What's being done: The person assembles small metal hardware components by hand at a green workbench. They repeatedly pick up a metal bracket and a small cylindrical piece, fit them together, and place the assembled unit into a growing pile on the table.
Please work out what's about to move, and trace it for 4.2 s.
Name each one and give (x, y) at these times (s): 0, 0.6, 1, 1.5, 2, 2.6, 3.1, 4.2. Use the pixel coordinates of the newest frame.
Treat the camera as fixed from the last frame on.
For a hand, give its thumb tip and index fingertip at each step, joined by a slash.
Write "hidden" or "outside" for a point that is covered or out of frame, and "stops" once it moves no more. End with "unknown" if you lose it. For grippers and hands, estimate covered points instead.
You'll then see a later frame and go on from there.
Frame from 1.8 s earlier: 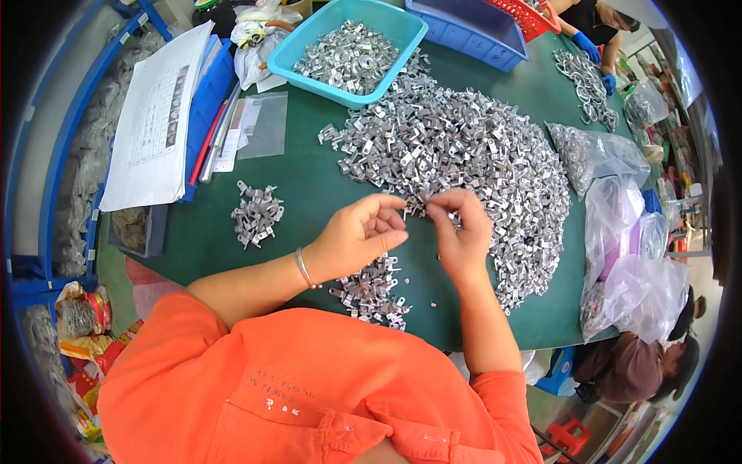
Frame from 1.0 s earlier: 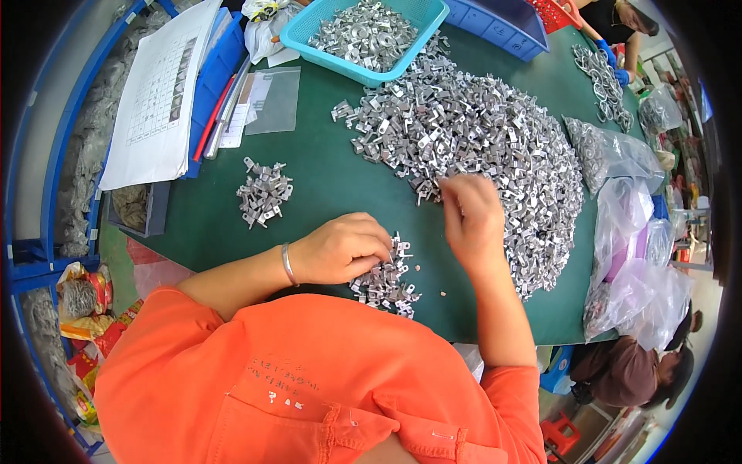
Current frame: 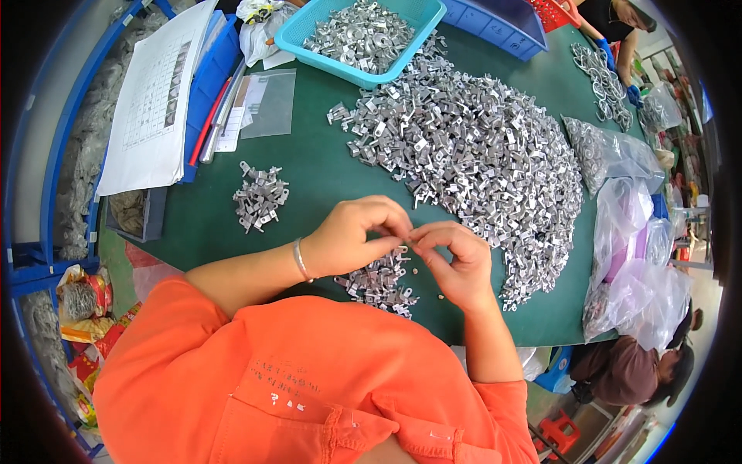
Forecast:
small metal bracket: hidden (445, 181) (428, 237) (400, 251) hidden hidden hidden hidden
small metal bracket: hidden hidden hidden (454, 198) (425, 245) (400, 256) hidden hidden
small metal bracket: hidden hidden hidden hidden hidden (450, 197) (420, 241) (273, 183)
left hand: (395, 239)/(404, 236) (389, 239)/(402, 226) (417, 243)/(420, 229) (382, 264)/(391, 264) (411, 252)/(421, 233) (378, 262)/(388, 261) (406, 250)/(417, 231) (291, 181)/(294, 172)
right hand: (427, 237)/(429, 235) (448, 182)/(447, 170) (430, 243)/(434, 232) (449, 209)/(455, 205) (433, 251)/(441, 246) (449, 205)/(457, 198) (432, 241)/(435, 238) (439, 210)/(442, 210)

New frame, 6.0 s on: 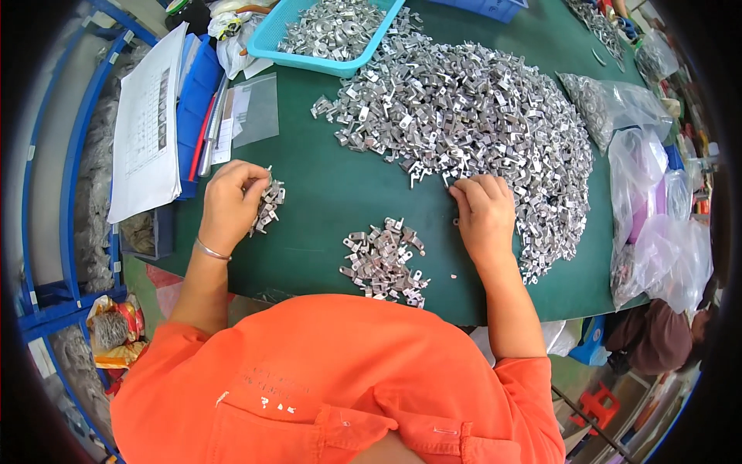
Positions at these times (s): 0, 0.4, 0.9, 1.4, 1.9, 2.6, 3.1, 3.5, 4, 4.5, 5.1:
small metal bracket: (449, 184) (450, 224) (405, 244) hidden hidden hidden hidden hidden hidden hidden hidden
small metal bracket: hidden hidden (443, 180) (419, 232) (397, 230) hidden hidden hidden hidden hidden hidden
small metal bracket: hidden hidden hidden hidden (431, 180) (413, 225) (397, 227) hidden hidden hidden hidden
small metal bracket: hidden hidden hidden hidden hidden hidden (412, 188) (419, 219) (398, 224) hidden hidden
small metal bracket: hidden hidden hidden hidden hidden hidden hidden hidden (414, 167) (420, 227) (395, 228)
left hand: (272, 179)/(273, 174) (392, 220)/(401, 202) (394, 255)/(398, 250) (412, 243)/(417, 233) (379, 241)/(390, 238) (403, 223)/(407, 212) (380, 247)/(389, 239) (400, 225)/(408, 209) (383, 245)/(390, 229) (412, 240)/(410, 223) (373, 241)/(385, 245)
right hand: (454, 191)/(458, 185) (452, 234)/(460, 228) (450, 188)/(452, 186) (429, 243)/(427, 237) (430, 184)/(437, 190) (422, 227)/(419, 222) (421, 194)/(423, 194) (427, 227)/(424, 224) (425, 172)/(422, 163) (417, 232)/(433, 215) (444, 170)/(437, 155)

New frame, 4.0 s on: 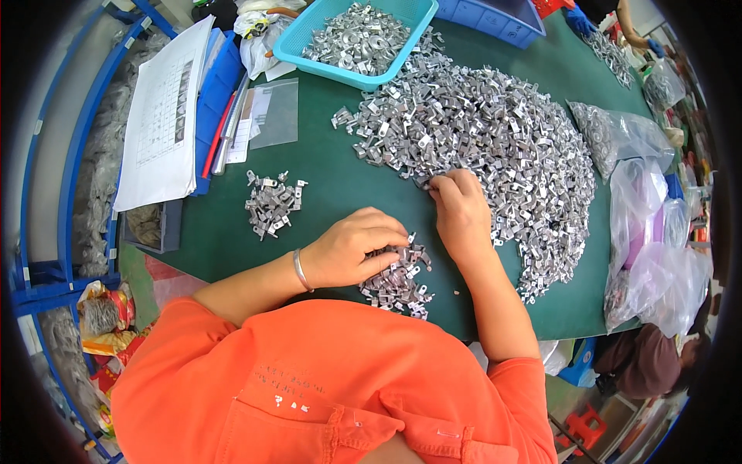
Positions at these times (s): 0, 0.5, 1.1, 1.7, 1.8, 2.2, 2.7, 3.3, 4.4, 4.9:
small metal bracket: (428, 186) (430, 244) (407, 243) hidden hidden hidden hidden hidden hidden hidden
small metal bracket: hidden hidden hidden (438, 188) (436, 207) (431, 240) (409, 269) hidden hidden hidden
small metal bracket: hidden hidden hidden hidden hidden hidden (432, 211) (427, 255) (421, 250) hidden
left hand: (392, 259)/(401, 244) (422, 256)/(421, 240) (383, 254)/(395, 259) (413, 233)/(421, 221) (410, 229)/(417, 211) (416, 244)/(424, 228) (394, 276)/(397, 272) (413, 255)/(415, 246) (407, 242)/(415, 240) (348, 89)/(354, 79)
right hand: (438, 192)/(436, 183) (427, 249)/(445, 234) (456, 191)/(451, 176) (444, 190)/(450, 184) (443, 199)/(448, 196) (436, 250)/(445, 246) (443, 222)/(440, 211) (436, 255)/(446, 257) (419, 259)/(425, 240) (472, 219)/(473, 212)

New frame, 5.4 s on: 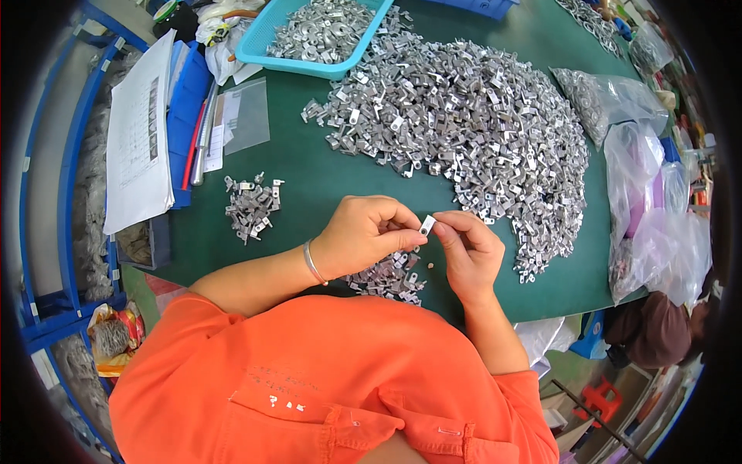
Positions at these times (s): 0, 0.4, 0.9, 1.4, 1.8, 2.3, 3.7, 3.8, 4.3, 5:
small metal bracket: (428, 225) (392, 252) hidden hidden hidden hidden hidden hidden hidden hidden
small metal bracket: hidden hidden (432, 244) (404, 253) hidden hidden hidden hidden hidden hidden
small metal bracket: hidden hidden hidden hidden (472, 226) (438, 254) (418, 253) hidden hidden hidden
small metal bracket: hidden hidden hidden hidden hidden hidden (464, 212) (463, 214) (442, 245) (278, 165)
left hand: (413, 239)/(413, 229) (377, 253)/(388, 254) (413, 256)/(427, 239) (396, 262)/(400, 257) (404, 260)/(405, 258) (427, 265)/(432, 243) (400, 256)/(413, 256) (397, 258)/(409, 259) (427, 253)/(433, 233) (271, 163)/(271, 156)
right hand: (433, 225)/(436, 218) (448, 256)/(445, 251) (446, 247)/(434, 244) (453, 240)/(459, 239) (474, 233)/(479, 229) (440, 259)/(451, 259) (460, 239)/(463, 234) (466, 223)/(472, 218) (442, 252)/(456, 252) (468, 209)/(471, 203)

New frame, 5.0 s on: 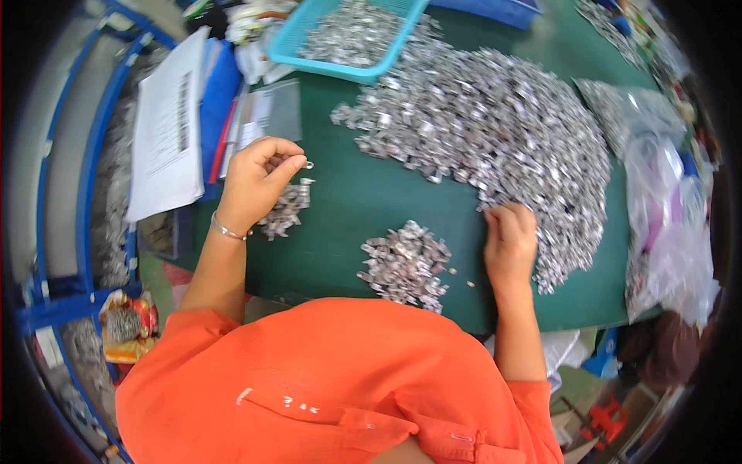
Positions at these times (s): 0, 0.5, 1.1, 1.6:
small metal bracket: (482, 209) (472, 221) (438, 258) hidden
left hand: (300, 162)/(300, 156) (332, 178)/(334, 174) (430, 255)/(437, 254) (439, 241)/(445, 231)
right hand: (491, 217)/(494, 210) (484, 223)/(474, 218) (483, 223)/(483, 215) (483, 227)/(473, 228)

